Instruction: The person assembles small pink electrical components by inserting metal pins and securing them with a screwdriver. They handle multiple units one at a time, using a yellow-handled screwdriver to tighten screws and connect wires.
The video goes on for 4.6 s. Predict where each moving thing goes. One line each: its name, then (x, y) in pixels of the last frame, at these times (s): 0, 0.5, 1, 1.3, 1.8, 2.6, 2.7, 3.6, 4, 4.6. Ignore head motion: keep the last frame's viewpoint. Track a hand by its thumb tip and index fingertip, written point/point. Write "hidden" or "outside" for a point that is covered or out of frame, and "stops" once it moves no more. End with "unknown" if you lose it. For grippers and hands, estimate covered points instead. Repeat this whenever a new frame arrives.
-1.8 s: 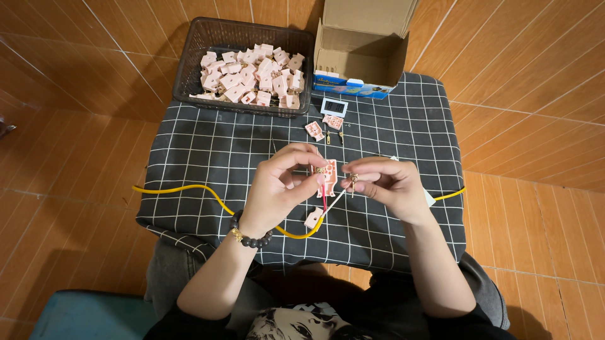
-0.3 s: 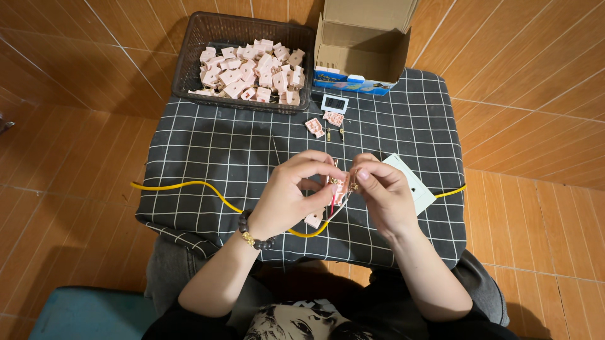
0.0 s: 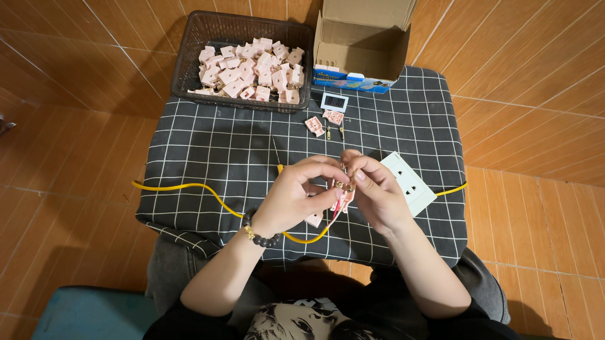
pink plug base half: (343, 195) (342, 191) (341, 191) (336, 187) (336, 187) (337, 184) (338, 183) (338, 181) (340, 185) (342, 186)
left hand: (341, 193)/(348, 176) (339, 190)/(343, 174) (339, 188)/(343, 172) (334, 184)/(339, 166) (334, 184)/(340, 168) (337, 185)/(336, 165) (337, 185)/(337, 165) (337, 178)/(336, 164) (338, 177)/(342, 169) (340, 177)/(343, 170)
right hand: (353, 172)/(347, 176) (356, 164)/(349, 168) (353, 163)/(346, 168) (356, 166)/(342, 165) (349, 169)/(345, 167) (344, 166)/(339, 163) (345, 166)/(341, 162) (348, 165)/(354, 163) (349, 164)/(349, 167) (351, 166)/(357, 164)

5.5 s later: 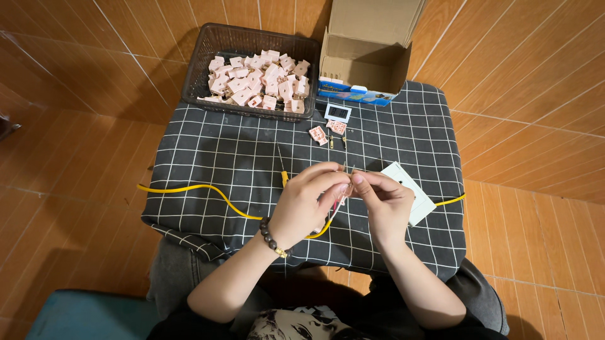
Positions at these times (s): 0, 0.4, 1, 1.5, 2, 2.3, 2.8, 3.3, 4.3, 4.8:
pink plug base half: (344, 192) (344, 183) (347, 184) (357, 180) (351, 184) (353, 182) (352, 183) (352, 186) (343, 199) (347, 195)
pink plug cover half: (319, 221) (319, 221) (319, 221) (319, 221) (316, 216) (317, 168) (333, 167) (327, 182) (311, 175) (311, 173)
left hand: (343, 186)/(349, 179) (343, 184)/(342, 165) (327, 165)/(328, 147) (307, 215)/(320, 195) (320, 224)/(317, 212) (311, 183)/(317, 157) (326, 190)/(327, 162) (316, 170)/(312, 174) (340, 184)/(340, 176) (339, 181)/(330, 157)
right hand: (353, 175)/(355, 174) (348, 184)/(356, 169) (354, 183)/(361, 166) (368, 178)/(374, 162) (362, 182)/(367, 165) (364, 181)/(370, 163) (364, 180)/(370, 164) (365, 183)/(367, 167) (352, 195)/(353, 174) (354, 190)/(356, 170)

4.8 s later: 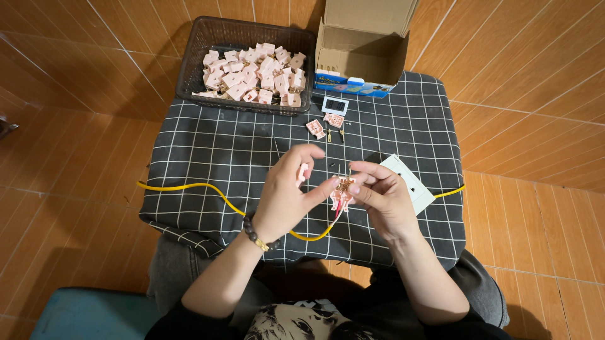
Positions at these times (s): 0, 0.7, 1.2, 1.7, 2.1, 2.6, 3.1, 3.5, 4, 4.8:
pink plug base half: (343, 193) (343, 195) (343, 194) (342, 193) (338, 190) (338, 196) (353, 193) (361, 189) (363, 191) (367, 205)
pink plug cover half: (302, 174) (321, 199) (314, 191) (314, 190) (303, 179) (322, 186) (355, 187) (358, 184) (357, 190) (360, 204)
yellow cable with brass pins: (307, 239) (306, 241) (302, 247) (303, 243) (300, 240) (298, 242) (250, 215) (252, 210) (254, 203) (255, 213)
left hand: (334, 179)/(325, 156) (339, 188)/(345, 181) (337, 190)/(340, 184) (337, 189)/(336, 182) (317, 173)/(325, 154) (323, 189)/(323, 174) (343, 195)/(359, 189) (338, 196)/(360, 188) (345, 204)/(357, 196) (351, 218)/(360, 212)
right hand: (351, 188)/(352, 167) (349, 186)/(351, 163) (347, 196)/(338, 168) (345, 199)/(343, 178) (342, 195)/(342, 171) (342, 199)/(342, 175) (351, 198)/(354, 170) (357, 195)/(365, 164) (358, 208)/(365, 171) (356, 223)/(366, 186)

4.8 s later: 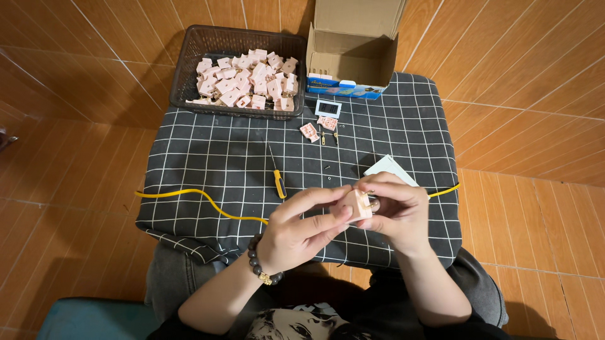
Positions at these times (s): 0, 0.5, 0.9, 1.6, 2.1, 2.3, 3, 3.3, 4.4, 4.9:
pink plug base half: (361, 207) (349, 180) (349, 183) (348, 184) (358, 180) (352, 184) (348, 178) (398, 168) (370, 176) (363, 176)
pink plug cover half: (354, 206) (344, 178) (346, 181) (349, 183) (361, 181) (357, 186) (352, 178) (404, 168) (373, 174) (363, 176)
yellow cable with brass pins: (251, 218) (253, 218) (255, 218) (252, 218) (254, 212) (256, 210) (260, 211) (317, 206) (315, 220) (320, 223)
small dark screw: (327, 167) (327, 167) (327, 167) (327, 167) (327, 167) (327, 167) (327, 167) (327, 167) hidden (362, 181)
left hand: (345, 220)/(354, 213) (343, 200)/(350, 181) (349, 199)/(349, 172) (339, 205)/(338, 190) (345, 204)/(348, 188) (344, 199)/(340, 187) (344, 186)/(346, 193) (314, 165)/(317, 163) (326, 164)/(330, 166) (356, 180)/(364, 175)
right hand: (352, 225)/(361, 188) (352, 182)/(347, 165) (357, 173)/(344, 172) (360, 172)/(349, 174) (370, 168)/(359, 164) (362, 176)/(358, 163) (354, 176)/(346, 167) (414, 163)/(396, 166) (379, 166)/(369, 166) (367, 172)/(360, 167)

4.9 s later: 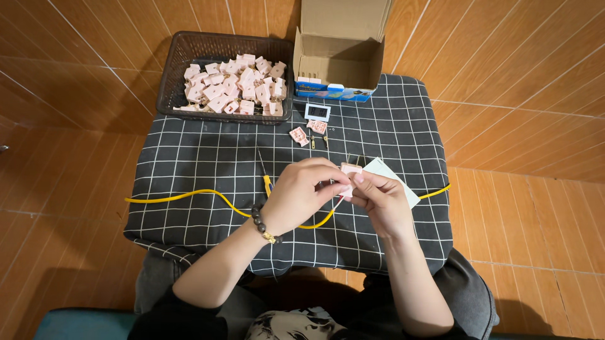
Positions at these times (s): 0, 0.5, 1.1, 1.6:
left hand: (342, 183)/(349, 178) (344, 188)/(337, 166) (319, 183)/(321, 181) (324, 183)/(320, 184)

